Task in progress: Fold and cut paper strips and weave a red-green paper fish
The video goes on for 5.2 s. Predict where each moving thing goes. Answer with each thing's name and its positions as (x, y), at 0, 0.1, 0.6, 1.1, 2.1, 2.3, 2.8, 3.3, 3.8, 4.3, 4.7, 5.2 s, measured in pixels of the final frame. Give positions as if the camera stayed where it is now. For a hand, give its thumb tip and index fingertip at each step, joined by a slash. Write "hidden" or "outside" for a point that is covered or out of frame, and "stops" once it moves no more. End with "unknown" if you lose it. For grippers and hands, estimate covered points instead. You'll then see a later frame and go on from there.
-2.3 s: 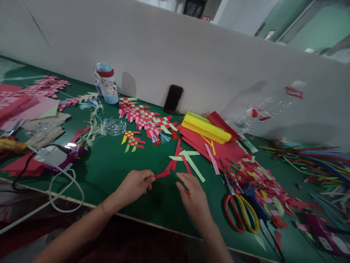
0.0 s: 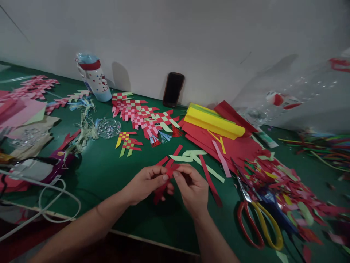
red paper strip: (166, 182) (163, 184) (166, 184) (168, 171) (172, 173) (174, 170) (173, 173) (171, 173) (171, 173) (160, 163) (164, 159) (164, 159)
red paper strip: (175, 155) (175, 155) (175, 155) (175, 155) (175, 155) (175, 155) (175, 155) (175, 155) (175, 155) (175, 155) (159, 170) hidden
left hand: (171, 175)/(171, 179) (171, 176)/(171, 180) (171, 178)/(174, 176) (170, 182)/(167, 159) (168, 175)/(168, 178) (166, 175)/(168, 180) (167, 178)/(168, 181) (169, 175)/(166, 181) (167, 176)/(165, 182) (152, 163)/(153, 166) (152, 160)/(154, 148) (164, 167)/(166, 160)
right hand: (175, 171)/(173, 169) (173, 172)/(171, 169) (175, 171)/(164, 169) (166, 172)/(166, 170) (178, 165)/(180, 166) (170, 169)/(171, 169) (179, 165)/(178, 166) (176, 167)/(175, 165) (176, 165)/(173, 168) (182, 147)/(182, 143) (180, 146)/(180, 148) (182, 150)/(184, 142)

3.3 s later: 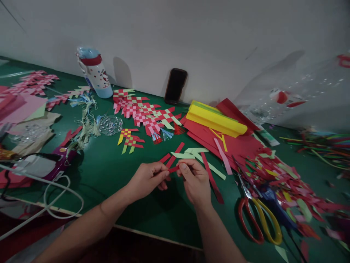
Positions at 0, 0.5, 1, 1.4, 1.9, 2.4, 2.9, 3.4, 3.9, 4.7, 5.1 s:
red paper strip: (173, 169) (173, 170) (162, 160) (166, 158) stops
red paper strip: (174, 157) (174, 157) (174, 157) (165, 166) (161, 175) (161, 172) (171, 173) (174, 170) (175, 168) (178, 171) (178, 168)
left hand: (172, 172)/(169, 178) (170, 173)/(168, 179) (155, 160)/(156, 163) (155, 157)/(156, 145) (167, 164)/(169, 157) (164, 157)/(174, 163) (171, 169)/(173, 172) (175, 171)/(172, 168) (172, 166)/(168, 170) (173, 168)/(170, 173) (172, 170)/(170, 170)
right hand: (179, 164)/(178, 161) (179, 162)/(176, 165) (185, 144)/(184, 141) (183, 143)/(182, 145) (187, 146)/(188, 139) (168, 172)/(163, 170) (177, 166)/(179, 156) (183, 161)/(182, 162) (185, 161)/(183, 162) (176, 165)/(177, 166) (183, 162)/(182, 163)

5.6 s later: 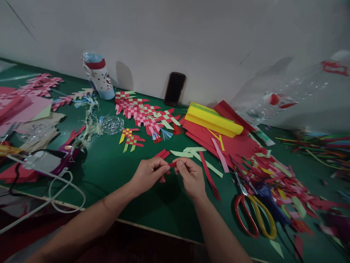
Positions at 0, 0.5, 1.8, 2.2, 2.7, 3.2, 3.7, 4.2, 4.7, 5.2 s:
red paper strip: (173, 165) (173, 165) (167, 166) (170, 165) (170, 165) (170, 165) (170, 165) (171, 164) (171, 166) (178, 172)
long red paper strip: (209, 175) (209, 175) (219, 174) (219, 165) (220, 170) (222, 176) stops
long light green paper strip: (210, 166) (210, 166) (210, 166) (207, 168) (207, 165) (163, 186) (143, 182) (143, 221) (150, 208) (153, 191)
left hand: (170, 166)/(168, 171) (168, 168)/(168, 172) (158, 167)/(161, 158) (164, 185)/(166, 168) (155, 188)/(161, 175) (158, 193)/(158, 188) (131, 185)/(132, 187) (131, 193)/(136, 197) (138, 182)/(142, 183) (137, 180)/(142, 181)
right hand: (177, 160)/(173, 163) (178, 158)/(173, 162) (223, 182)/(223, 173) (220, 171)/(216, 165) (212, 168)/(209, 168) (167, 183)/(168, 187) (177, 172)/(172, 165) (176, 169)/(175, 169) (174, 173)/(174, 171) (179, 185)/(179, 182)

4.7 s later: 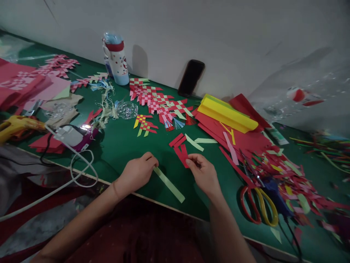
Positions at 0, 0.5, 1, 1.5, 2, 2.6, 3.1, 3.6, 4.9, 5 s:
red paper strip: (182, 154) (191, 159) (197, 160) (171, 165) (167, 163) (171, 159) (170, 168) (172, 169) (163, 156) (163, 157)
long light green paper strip: (169, 184) (173, 171) (168, 154) (179, 159) (191, 172) (191, 174) (172, 189) (171, 176) (153, 193) (156, 191)
left hand: (152, 164)/(156, 166) (152, 162)/(156, 164) (148, 156)/(150, 157) (158, 161)/(157, 162) (160, 167)/(164, 168) (163, 169)/(166, 165) (157, 171)/(162, 174) (158, 170)/(163, 165) (156, 164)/(163, 160) (154, 163)/(161, 162)
right hand: (187, 159)/(186, 158) (193, 169)/(193, 167) (196, 172)/(196, 175) (172, 173)/(172, 176) (166, 170)/(165, 172) (169, 169)/(167, 167) (183, 170)/(183, 159) (175, 171)/(175, 172) (167, 173)/(161, 165) (169, 169)/(163, 162)

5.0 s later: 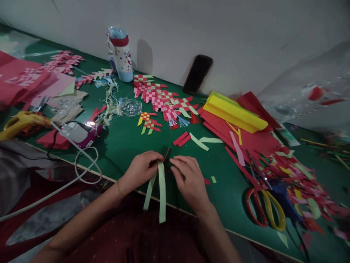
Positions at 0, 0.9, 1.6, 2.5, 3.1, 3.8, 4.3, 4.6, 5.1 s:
red paper strip: (167, 156) (162, 157) (161, 162) (158, 165) (158, 165) (159, 159) (157, 163) (159, 162) (161, 159)
long light green paper strip: (159, 190) (164, 186) (164, 189) (159, 177) (161, 181) (157, 178) (158, 183) stops
left hand: (157, 162)/(165, 161) (156, 158)/(161, 159) (151, 165)/(156, 155) (145, 163)/(149, 161) (146, 162)/(152, 158) (151, 161)/(151, 153) (149, 173)/(149, 170) (153, 182)/(156, 173) (154, 183)/(157, 172)
right hand: (173, 168)/(167, 161) (166, 168)/(162, 166) (156, 161)/(156, 148) (159, 186)/(155, 176) (160, 184)/(157, 174) (161, 190)/(155, 182) (167, 170)/(163, 160) (164, 168)/(159, 159) (169, 158)/(163, 150)

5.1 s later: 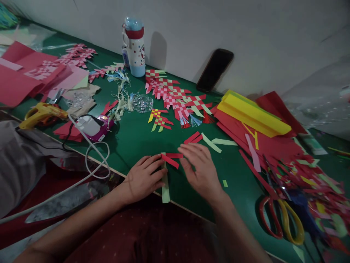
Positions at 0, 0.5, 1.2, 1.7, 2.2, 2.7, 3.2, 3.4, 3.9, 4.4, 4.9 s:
long light green paper strip: (165, 183) (165, 183) (171, 184) (175, 172) (177, 173) (176, 171) (175, 171) (181, 176) (191, 183) (191, 183) (183, 175)
left hand: (163, 181)/(166, 171) (162, 180)/(167, 170) (166, 182)/(169, 163) (163, 171)/(169, 161) (162, 178)/(167, 165) (162, 183)/(170, 169) (161, 182)/(169, 166) (160, 186)/(169, 166) (166, 191)/(175, 170) (166, 190)/(175, 171) (165, 186)/(170, 169)
right hand: (181, 159)/(175, 149) (172, 161)/(168, 154) (175, 159)/(172, 151) (175, 182)/(170, 173) (190, 185)/(177, 177) (184, 186)/(174, 178) (184, 187)/(174, 178) (190, 186)/(183, 177) (212, 148)/(206, 141) (215, 147)/(213, 144) (181, 174)/(180, 168)

